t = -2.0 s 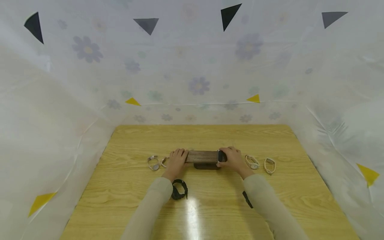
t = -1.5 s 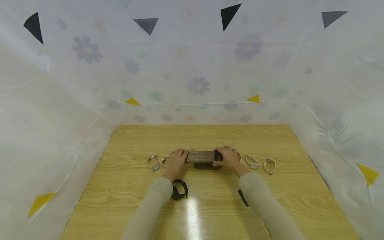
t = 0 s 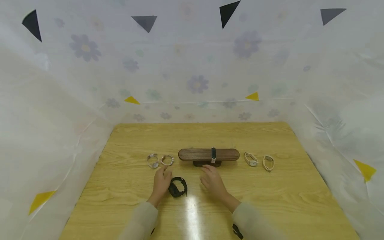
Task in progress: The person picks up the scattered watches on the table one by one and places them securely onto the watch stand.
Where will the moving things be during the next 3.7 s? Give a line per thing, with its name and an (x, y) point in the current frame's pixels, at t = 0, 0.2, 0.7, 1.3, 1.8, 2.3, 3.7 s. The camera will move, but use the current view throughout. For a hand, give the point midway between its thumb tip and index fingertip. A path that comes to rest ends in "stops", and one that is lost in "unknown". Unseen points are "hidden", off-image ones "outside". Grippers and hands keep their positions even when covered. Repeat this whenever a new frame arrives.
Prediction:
chunky black sports watch: (177, 187) (177, 187) (180, 184) (191, 176) (196, 175) (201, 187) (173, 163)
left hand: (170, 168) (169, 176) (174, 177) (182, 167) (188, 165) (201, 180) (171, 164)
right hand: (202, 173) (188, 183) (179, 185) (197, 175) (202, 173) (202, 178) (227, 156)

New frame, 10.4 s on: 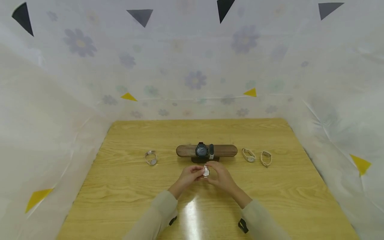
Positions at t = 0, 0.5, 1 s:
small watch with round silver dial and pinkish band: (206, 172) (212, 171) (230, 169)
left hand: (206, 170) (205, 169) (181, 163)
right hand: (207, 173) (213, 172) (231, 169)

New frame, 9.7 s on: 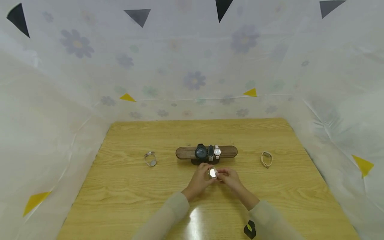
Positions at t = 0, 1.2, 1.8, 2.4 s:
cream watch with round white dial: (213, 173) (214, 176) (192, 165) (180, 164)
left hand: (218, 173) (214, 176) (192, 167) (179, 165)
right hand: (219, 173) (218, 167) (230, 154) (228, 152)

